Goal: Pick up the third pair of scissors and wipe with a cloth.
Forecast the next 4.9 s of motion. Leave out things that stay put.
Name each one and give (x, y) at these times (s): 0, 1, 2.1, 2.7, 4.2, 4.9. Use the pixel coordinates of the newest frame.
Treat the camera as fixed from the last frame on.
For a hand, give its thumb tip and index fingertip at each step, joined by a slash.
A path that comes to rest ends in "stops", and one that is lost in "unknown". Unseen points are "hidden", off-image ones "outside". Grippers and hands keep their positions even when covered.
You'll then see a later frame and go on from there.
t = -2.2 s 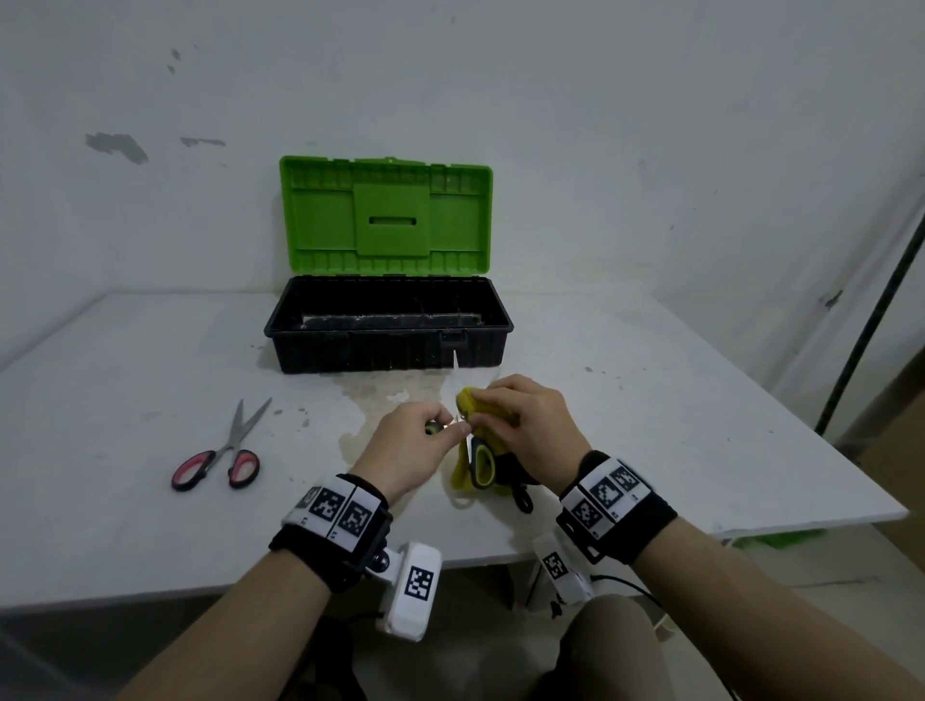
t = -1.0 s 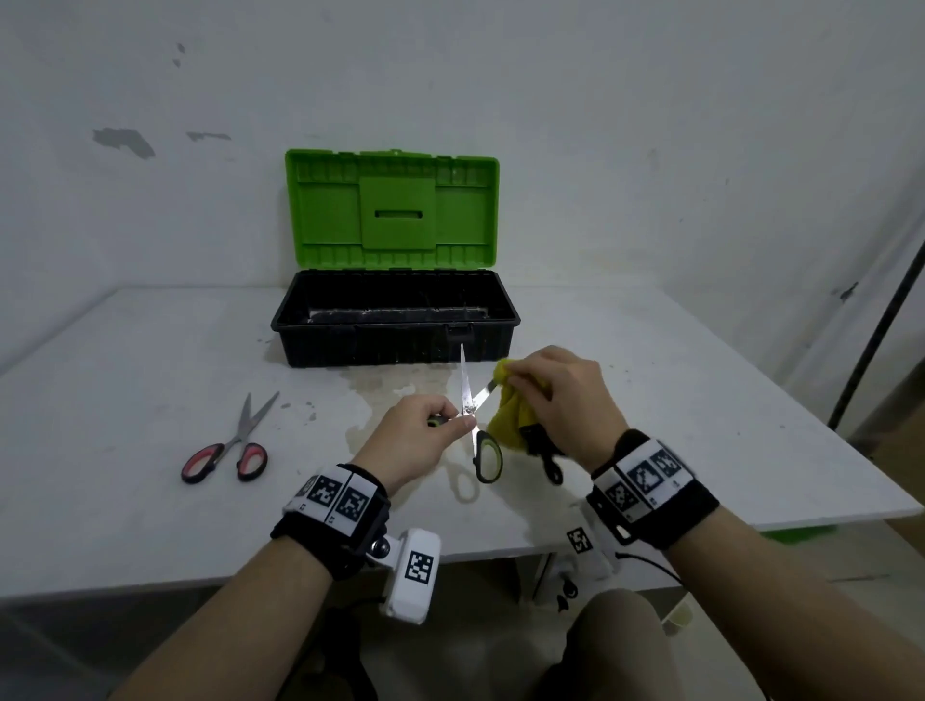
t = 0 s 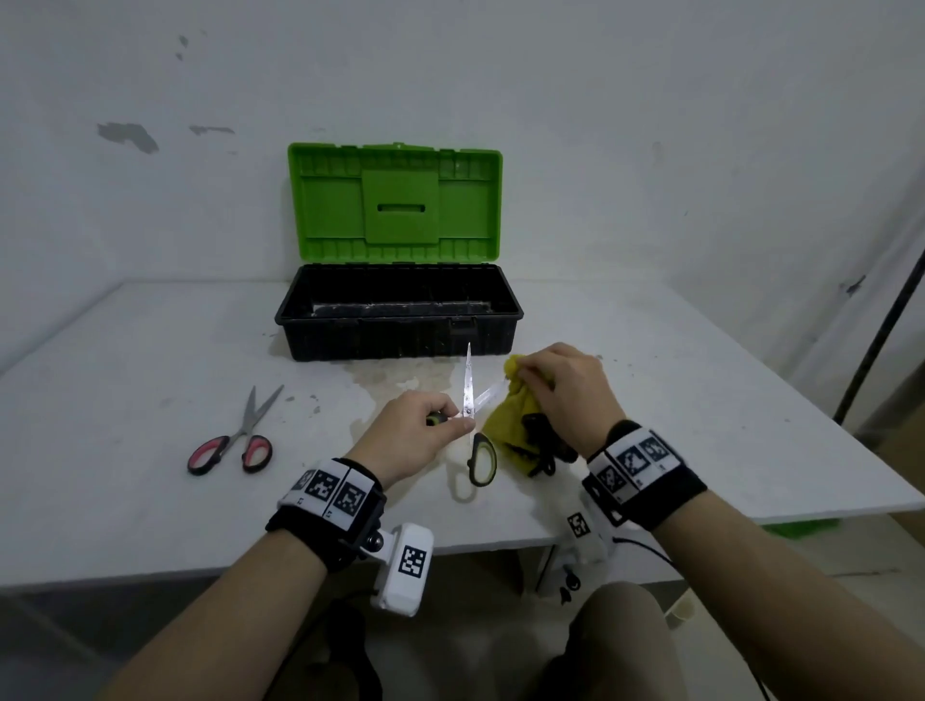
green-and-black-handled scissors: (470, 413) (457, 421) (461, 451) (471, 435) (459, 427) (466, 412)
yellow-and-black cloth: (516, 419) (494, 464) (487, 454) (489, 434) (506, 440) (493, 454)
left hand: (472, 416)/(457, 432) (464, 428)/(449, 442) (468, 451)/(441, 462) (473, 443)/(448, 456) (439, 428)/(446, 438) (443, 400)/(447, 417)
right hand: (522, 370)/(513, 371) (466, 421)/(457, 417) (475, 415)/(470, 406) (480, 413)/(478, 377) (485, 397)/(483, 389) (475, 411)/(477, 407)

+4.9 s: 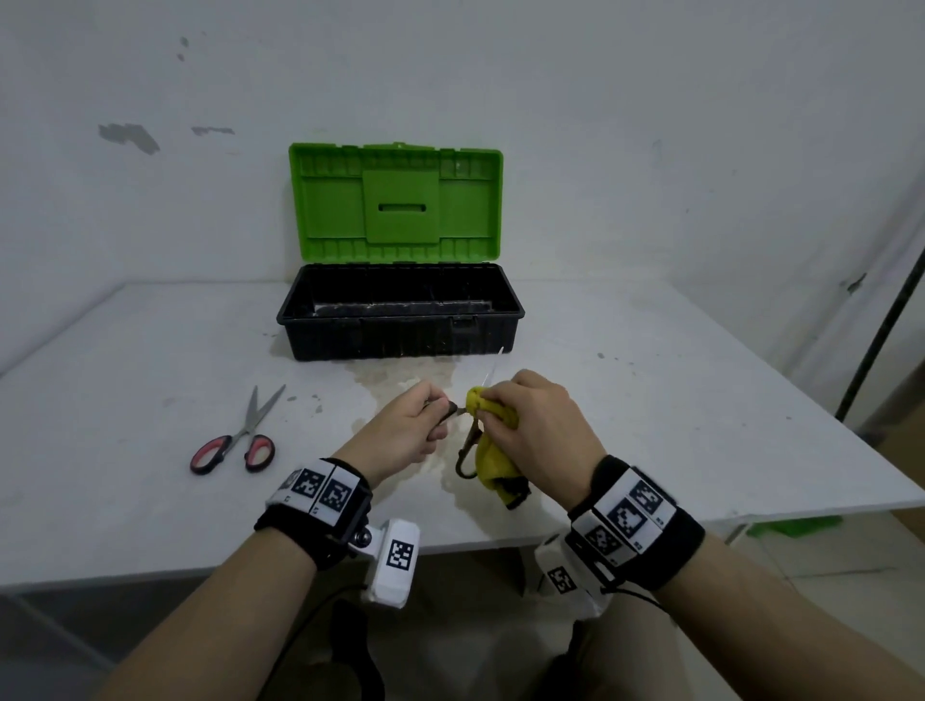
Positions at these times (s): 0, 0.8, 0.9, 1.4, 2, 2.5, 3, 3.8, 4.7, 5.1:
green-and-black-handled scissors: (468, 411) (479, 396) (489, 389) (484, 390) (489, 388) (495, 387) (470, 395) (467, 397) (447, 400) (446, 400)
left hand: (445, 399)/(449, 415) (449, 392)/(455, 408) (456, 392)/(462, 408) (449, 389)/(455, 402) (458, 404)/(461, 403) (458, 383)/(496, 397) (475, 407)/(485, 404) (465, 408)/(471, 400) (438, 401)/(442, 398) (449, 403)/(445, 412)
right hand: (477, 410)/(479, 405) (483, 413)/(485, 415) (479, 408)/(481, 411) (491, 408)/(493, 410) (503, 403)/(500, 399) (499, 404)/(493, 396) (494, 406)/(490, 395) (493, 405)/(492, 393) (501, 406)/(499, 393) (499, 402)/(499, 390)

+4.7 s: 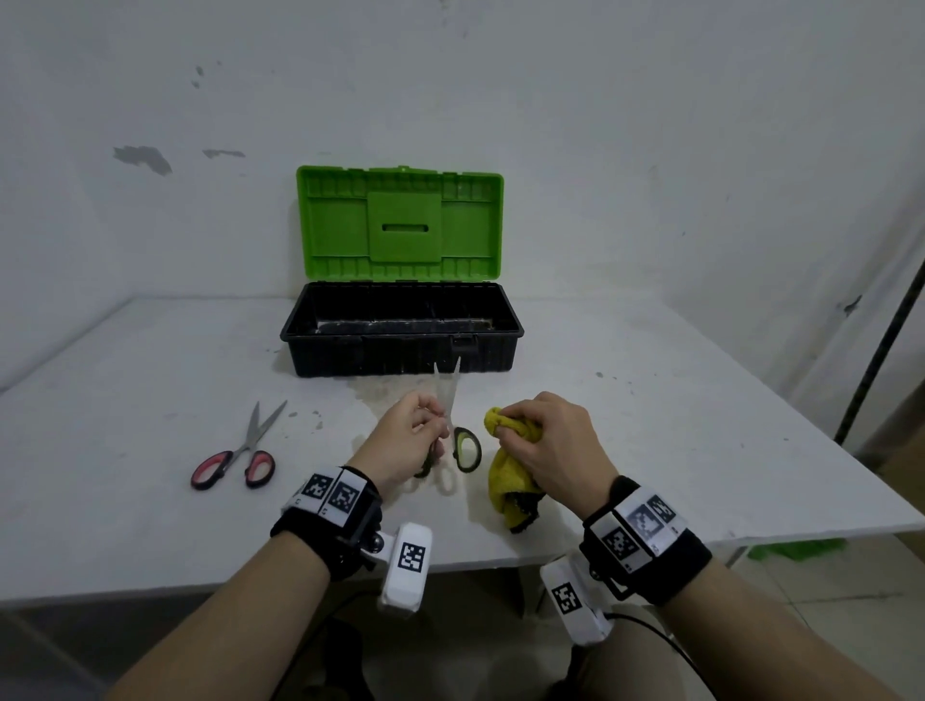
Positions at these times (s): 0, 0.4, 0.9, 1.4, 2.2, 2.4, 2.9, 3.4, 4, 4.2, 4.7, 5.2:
green-and-black-handled scissors: (447, 418) (445, 418) (454, 426) (465, 423) (472, 424) (474, 428) (474, 419) (471, 426) (468, 427) (462, 419) (470, 429) (470, 441)
yellow-and-black cloth: (509, 473) (508, 469) (509, 463) (515, 467) (512, 464) (511, 468) (502, 472) (511, 460) (532, 443) (522, 452) (514, 464) (519, 448)
left hand: (438, 419)/(441, 416) (449, 421)/(444, 430) (454, 432)/(447, 431) (471, 430)/(457, 435) (478, 430)/(469, 437) (481, 438)/(471, 441) (480, 430)/(472, 433) (476, 436)/(467, 439) (461, 434)/(465, 428) (462, 425)/(462, 424) (469, 431)/(468, 435) (471, 448)/(466, 443)
right hand: (499, 424)/(498, 412) (498, 420)/(498, 409) (499, 417)/(499, 404) (493, 428)/(491, 411) (497, 421)/(491, 410) (497, 424)/(491, 417) (488, 427)/(486, 423) (498, 416)/(496, 410) (523, 400)/(520, 393) (509, 411)/(505, 401) (495, 421)/(488, 412) (504, 408)/(501, 405)

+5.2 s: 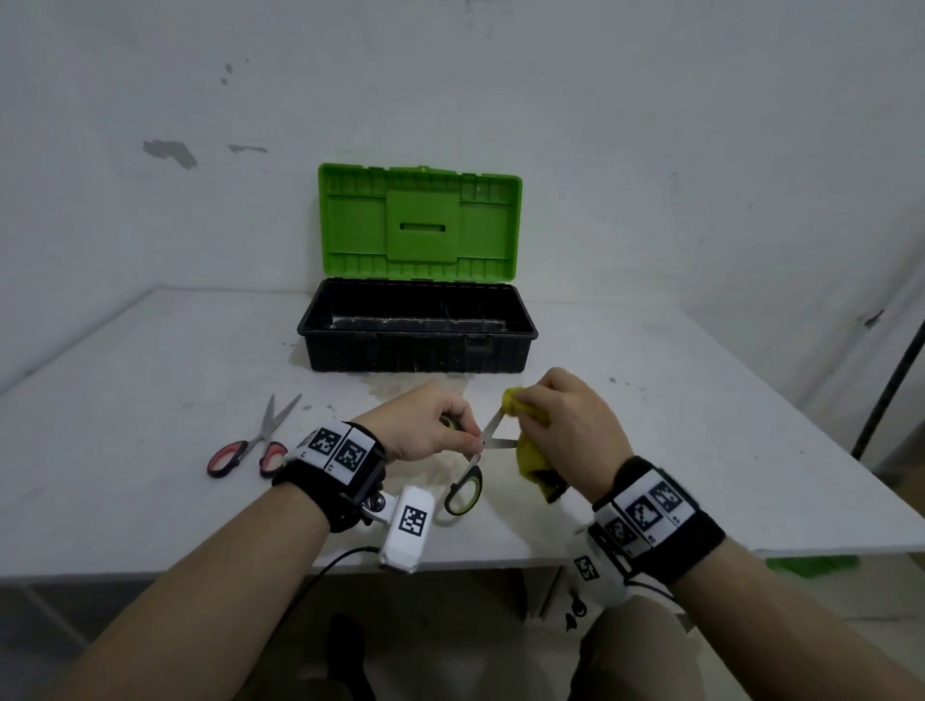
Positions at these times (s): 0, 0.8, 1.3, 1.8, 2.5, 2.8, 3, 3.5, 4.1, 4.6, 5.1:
yellow-and-black cloth: (532, 449) (521, 486) (523, 481) (521, 486) (522, 490) (506, 485) (514, 469) (506, 470) (498, 500) (529, 469) (525, 483)
left hand: (483, 448)/(478, 442) (487, 449)/(483, 451) (491, 449)/(485, 449) (488, 448)/(485, 448) (469, 410)/(477, 415) (480, 407)/(474, 417) (452, 400)/(442, 422) (445, 414)/(433, 423) (439, 409)/(428, 416) (487, 440)/(489, 440) (486, 457)/(478, 457)
right hand: (518, 409)/(515, 406) (497, 443)/(493, 432) (501, 431)/(499, 422) (497, 440)/(494, 431) (502, 443)/(498, 433) (490, 436)/(486, 427) (500, 426)/(496, 418) (491, 431)/(491, 426) (481, 455)/(480, 449) (514, 425)/(510, 417) (505, 441)/(502, 430)

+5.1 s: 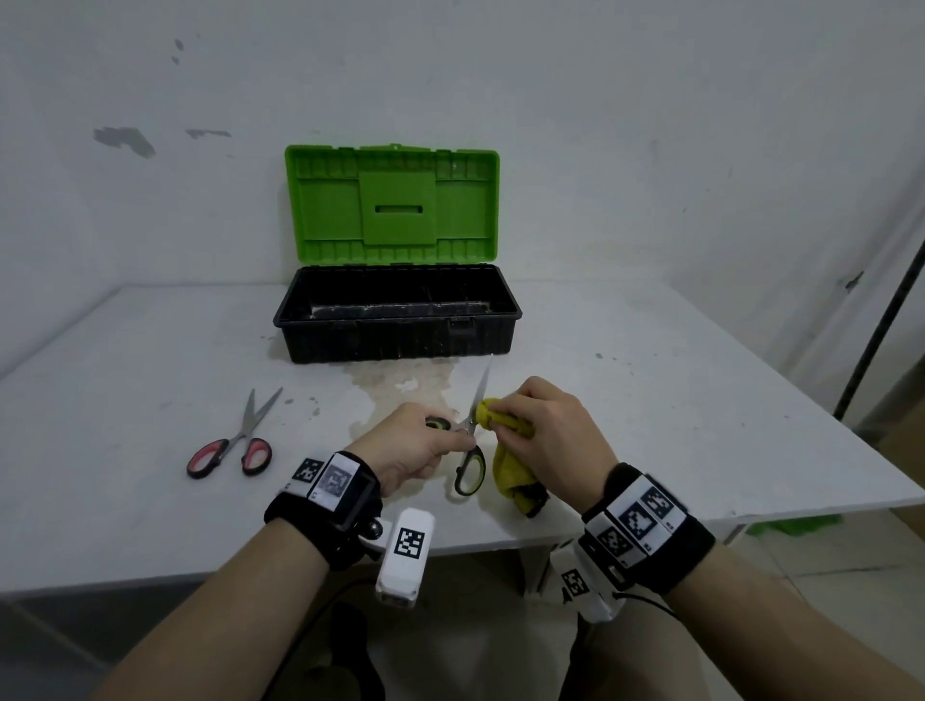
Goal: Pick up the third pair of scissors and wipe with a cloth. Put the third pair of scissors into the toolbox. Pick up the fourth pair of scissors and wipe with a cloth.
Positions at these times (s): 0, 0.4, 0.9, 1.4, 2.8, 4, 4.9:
green-and-black-handled scissors: (470, 423) (466, 413) (462, 389) (476, 362) (473, 307) hidden hidden
yellow-and-black cloth: (513, 464) (524, 434) (553, 420) (547, 431) (523, 424) hidden (540, 430)
left hand: (473, 441)/(465, 441) (470, 435)/(461, 436) (468, 407)/(463, 406) (485, 381)/(480, 384) (451, 326)/(455, 328) (297, 295)/(301, 292) (240, 428)/(228, 407)
right hand: (491, 424)/(487, 412) (508, 399)/(504, 391) (540, 374)/(542, 372) (517, 369)/(521, 368) (465, 332)/(493, 353) (371, 312)/(385, 311) (532, 397)/(555, 389)

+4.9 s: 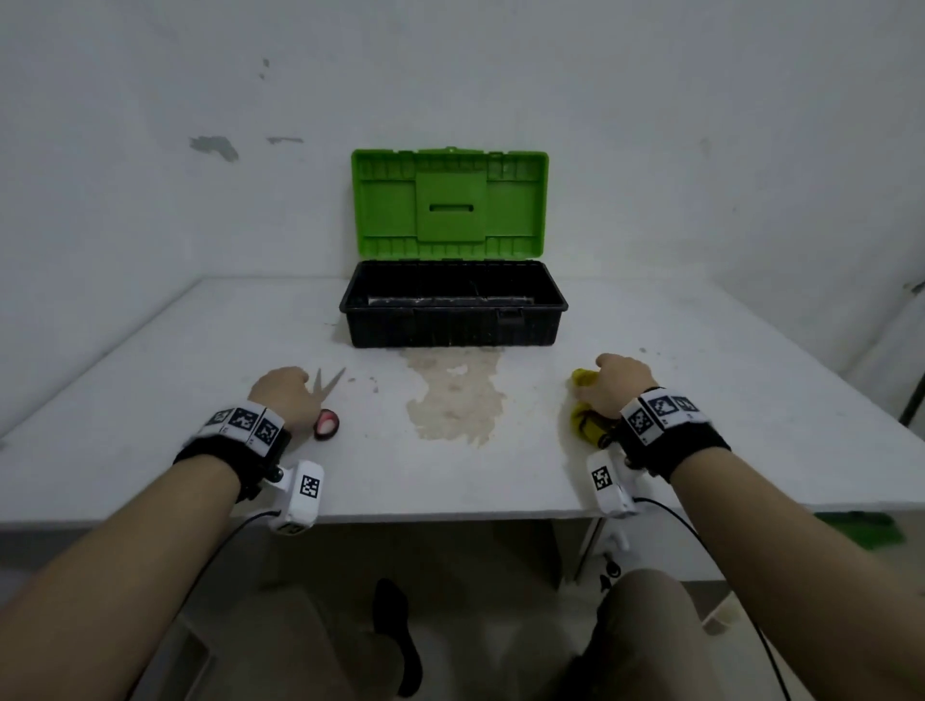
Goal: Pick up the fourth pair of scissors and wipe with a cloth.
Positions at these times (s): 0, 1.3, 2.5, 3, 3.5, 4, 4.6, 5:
red-and-black-handled scissors: (317, 400) (468, 367) (485, 386) (506, 376) (505, 380) (504, 382) stops
yellow-and-black cloth: (587, 411) (563, 384) (528, 402) (541, 399) (539, 413) (567, 383) (573, 380) (561, 397)
left hand: (312, 399)/(301, 381) (475, 383)/(471, 387) (491, 399)/(486, 408) (515, 390)/(505, 402) (521, 393)/(504, 403) (527, 397)/(498, 412) stops
right hand: (578, 382)/(600, 377) (562, 346)/(555, 352) (527, 371)/(529, 357) (528, 374)/(527, 350) (517, 379)/(517, 366) (558, 340)/(556, 331) (569, 332)/(563, 326) (549, 348)/(543, 350)

